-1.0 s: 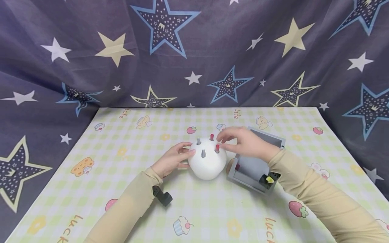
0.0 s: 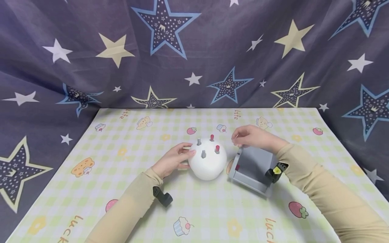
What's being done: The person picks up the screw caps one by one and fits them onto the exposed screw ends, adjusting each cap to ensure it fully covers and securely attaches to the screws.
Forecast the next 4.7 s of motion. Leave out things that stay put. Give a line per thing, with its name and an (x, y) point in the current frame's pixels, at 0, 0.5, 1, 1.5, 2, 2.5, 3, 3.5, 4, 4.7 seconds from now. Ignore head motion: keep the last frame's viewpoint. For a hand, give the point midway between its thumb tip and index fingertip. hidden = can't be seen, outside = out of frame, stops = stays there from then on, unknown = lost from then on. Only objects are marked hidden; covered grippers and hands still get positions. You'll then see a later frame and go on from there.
right hand: (228, 141) (240, 151) (238, 163) (235, 164) (232, 167) (232, 168) (231, 169) (231, 169) stops

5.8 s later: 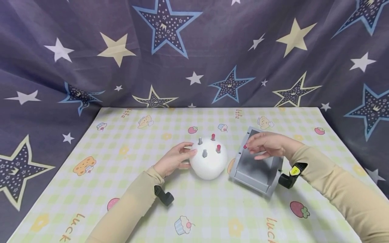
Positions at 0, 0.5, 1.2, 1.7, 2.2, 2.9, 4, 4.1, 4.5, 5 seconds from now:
red screw cap: (246, 146) (245, 139) (237, 136) (229, 127) (218, 121) (203, 127) (199, 134) stops
right hand: (242, 145) (242, 138) (234, 136) (225, 128) (214, 123) (199, 128) (195, 135) stops

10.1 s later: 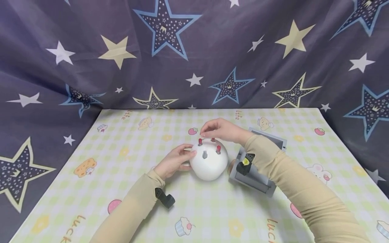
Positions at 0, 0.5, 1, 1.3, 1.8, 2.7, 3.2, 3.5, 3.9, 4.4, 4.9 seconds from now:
right hand: (196, 135) (212, 129) (224, 131) (231, 133) (239, 140) (240, 157) (237, 161) (236, 163) (235, 166) (235, 168) (234, 169)

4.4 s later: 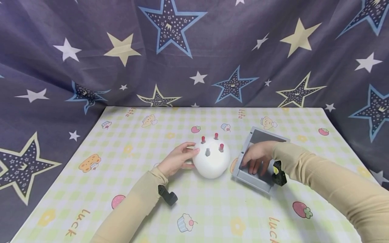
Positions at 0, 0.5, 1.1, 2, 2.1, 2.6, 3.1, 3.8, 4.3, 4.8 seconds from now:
red screw cap: hidden hidden hidden hidden hidden hidden hidden (253, 160) (254, 152) (251, 138)
right hand: (238, 166) (237, 168) (237, 170) (237, 171) (237, 171) (237, 171) (238, 168) (244, 158) (248, 149) (246, 137)

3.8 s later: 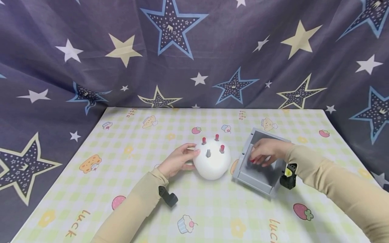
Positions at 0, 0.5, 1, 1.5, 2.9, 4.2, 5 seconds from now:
red screw cap: (254, 161) (255, 153) (252, 140) (252, 131) (220, 136) (209, 147) (208, 149)
right hand: (245, 159) (249, 150) (247, 138) (248, 130) (216, 137) (203, 148) (203, 151)

